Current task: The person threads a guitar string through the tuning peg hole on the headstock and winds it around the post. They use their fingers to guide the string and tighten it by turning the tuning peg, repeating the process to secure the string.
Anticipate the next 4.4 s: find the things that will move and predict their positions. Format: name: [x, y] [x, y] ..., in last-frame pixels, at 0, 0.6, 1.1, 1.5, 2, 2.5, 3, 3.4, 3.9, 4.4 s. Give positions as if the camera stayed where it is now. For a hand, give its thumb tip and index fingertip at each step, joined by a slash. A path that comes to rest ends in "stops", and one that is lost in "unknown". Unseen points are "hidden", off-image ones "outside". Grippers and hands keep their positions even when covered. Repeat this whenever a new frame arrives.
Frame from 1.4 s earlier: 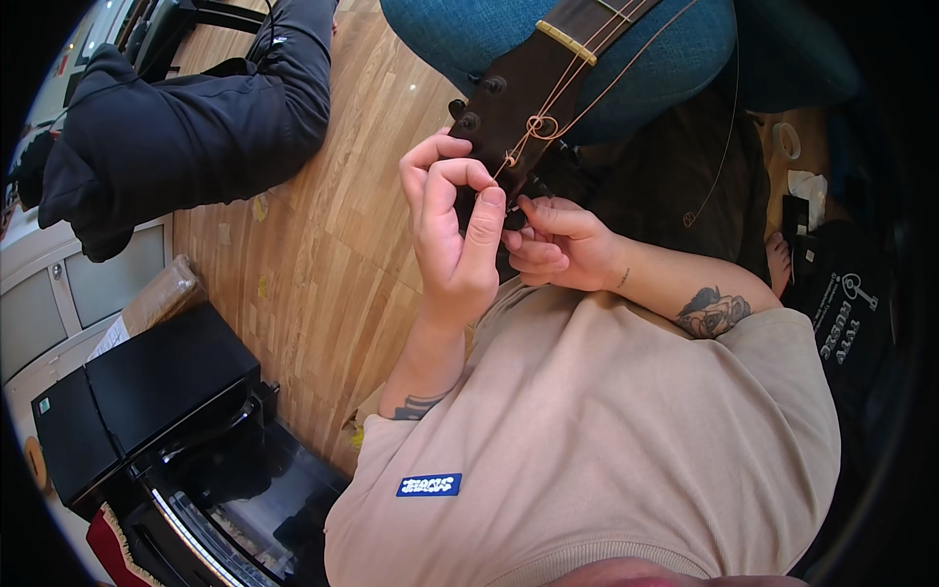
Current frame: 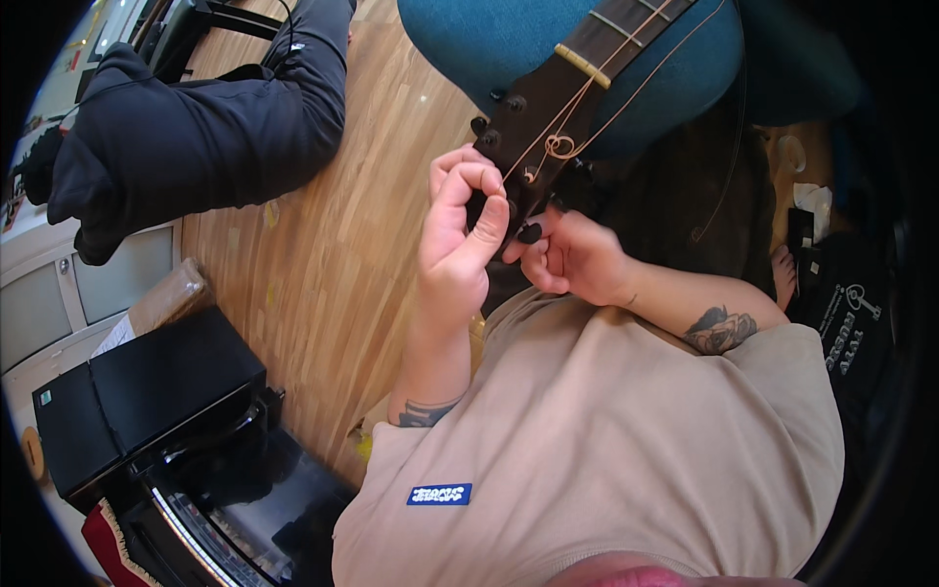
bronze guitar string: [563, 112] [566, 113] [564, 124] [549, 133] [549, 134] [527, 125] [527, 134] [501, 113] [516, 32] hidden
black tuning peg knob: [530, 232] [536, 231] [529, 226] [532, 230] [533, 227] [532, 226] [525, 224] [528, 230] [537, 212] [559, 224]
left hand: [502, 195]/[500, 199] [482, 191]/[506, 199] [467, 222]/[492, 242] [452, 225]/[489, 237] [455, 237]/[497, 233] [444, 224]/[471, 232] [444, 221]/[469, 230] [435, 219]/[452, 218] [472, 187]/[487, 164] [429, 184]/[442, 167]
right hand: [543, 201]/[511, 250] [541, 210]/[536, 258] [522, 223]/[536, 249] [534, 209]/[515, 261] [534, 203]/[528, 252] [513, 242]/[534, 251] [523, 222]/[537, 248] [519, 239]/[523, 262] [495, 235]/[520, 247] [700, 184]/[705, 189]

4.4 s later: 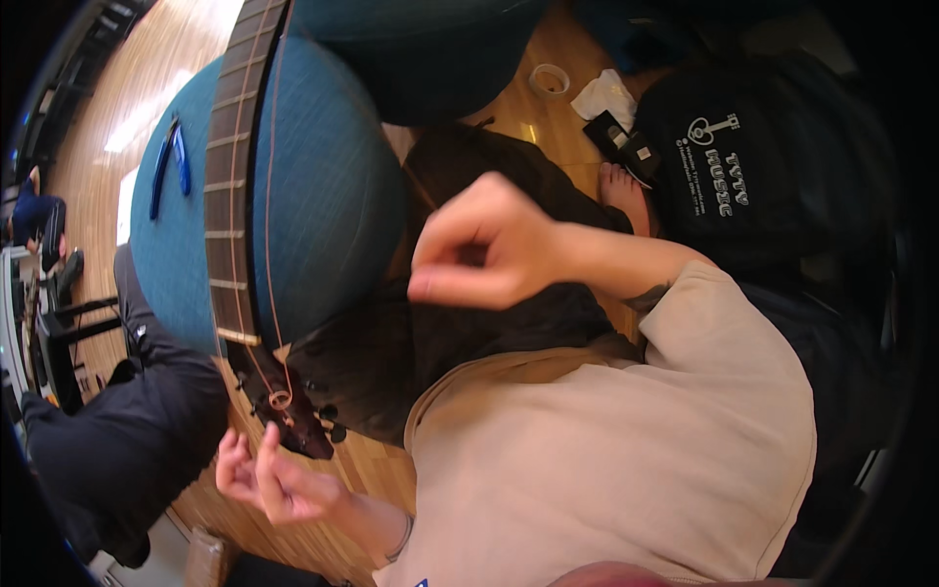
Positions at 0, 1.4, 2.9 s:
left hand: [266, 449]/[264, 430] [283, 419]/[249, 406] unknown
right hand: [423, 289]/[434, 282] [461, 250]/[460, 258] [457, 311]/[453, 312]

